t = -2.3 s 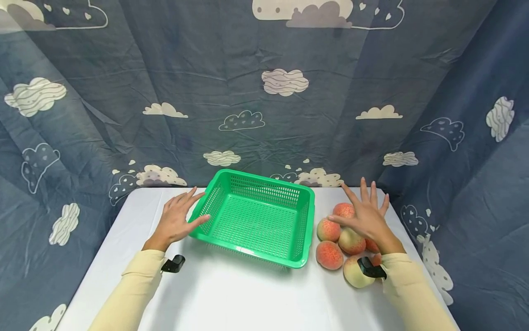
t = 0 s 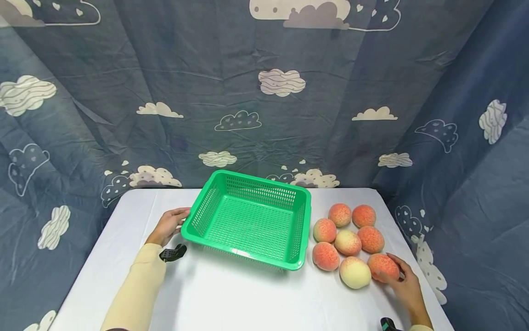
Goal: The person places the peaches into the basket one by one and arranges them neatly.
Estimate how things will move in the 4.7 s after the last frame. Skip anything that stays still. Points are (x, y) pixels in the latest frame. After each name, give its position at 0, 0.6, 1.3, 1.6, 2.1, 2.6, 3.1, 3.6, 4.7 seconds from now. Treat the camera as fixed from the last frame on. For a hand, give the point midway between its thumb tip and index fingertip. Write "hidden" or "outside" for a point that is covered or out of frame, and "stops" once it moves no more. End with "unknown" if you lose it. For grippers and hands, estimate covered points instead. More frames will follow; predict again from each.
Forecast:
red-orange peach: (384, 268) (383, 268) (385, 268) (393, 267) (388, 248) (364, 225) (333, 211) (309, 199) (258, 184)
right hand: (388, 258) (389, 262) (391, 263) (398, 262) (395, 243) (371, 219) (341, 205) (316, 194) (265, 182)

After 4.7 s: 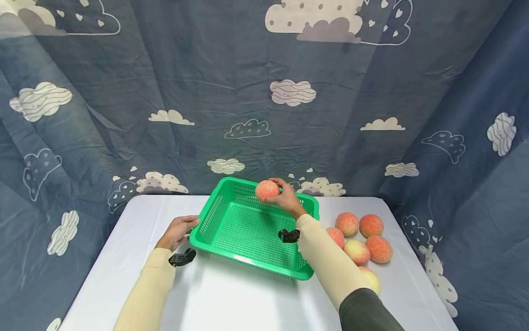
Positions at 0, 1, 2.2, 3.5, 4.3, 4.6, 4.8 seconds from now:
red-orange peach: (267, 191) (240, 207) (236, 207) stops
right hand: (273, 189) (247, 202) (248, 199) (293, 207) (341, 226) (356, 240) (361, 249)

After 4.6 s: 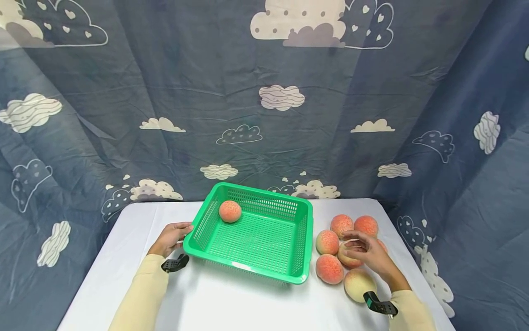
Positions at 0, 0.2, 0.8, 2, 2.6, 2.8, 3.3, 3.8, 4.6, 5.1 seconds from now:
pale yellow peach: (360, 286) (360, 286) (360, 287) (361, 285) (364, 275) (361, 267) (346, 247) (326, 226) (284, 208) (264, 206)
right hand: (349, 241) (355, 250) (361, 274) (362, 279) (367, 267) (366, 262) (351, 241) (330, 221) (289, 205) (270, 202)

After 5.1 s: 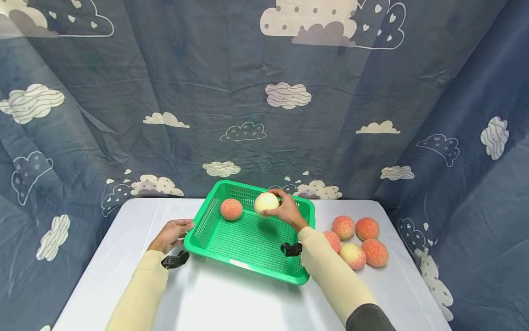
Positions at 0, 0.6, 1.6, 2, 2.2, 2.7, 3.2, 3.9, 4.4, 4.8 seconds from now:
pale yellow peach: (266, 205) (252, 212) stops
right hand: (273, 201) (259, 208) (258, 209) (263, 207) (266, 207) (285, 214) (309, 223) (333, 247) (331, 262) (328, 269)

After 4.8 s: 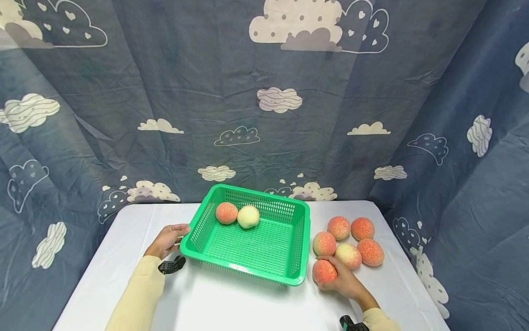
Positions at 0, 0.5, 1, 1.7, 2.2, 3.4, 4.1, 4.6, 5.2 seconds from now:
red-orange peach: (326, 272) (326, 272) (329, 266) (329, 246) (314, 232) (278, 211) (270, 222) stops
right hand: (324, 270) (325, 268) (331, 259) (334, 240) (318, 226) (283, 207) (275, 218) (272, 220) (277, 214)

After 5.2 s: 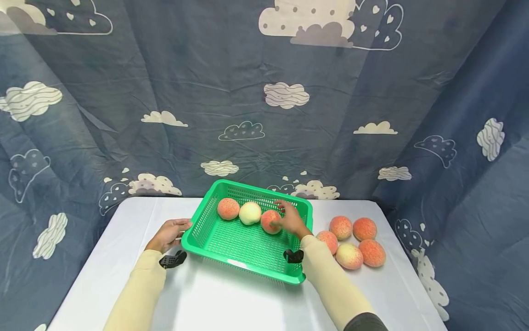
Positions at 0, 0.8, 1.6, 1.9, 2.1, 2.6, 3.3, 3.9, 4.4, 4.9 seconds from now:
red-orange peach: (372, 253) (372, 253) (372, 253) (372, 253) (372, 253) (372, 253) (371, 252) (375, 253) (376, 247) (362, 242)
right hand: (280, 212) (307, 214) (354, 222) (361, 228) (368, 235) (375, 245) (375, 248) (378, 248) (378, 240) (363, 235)

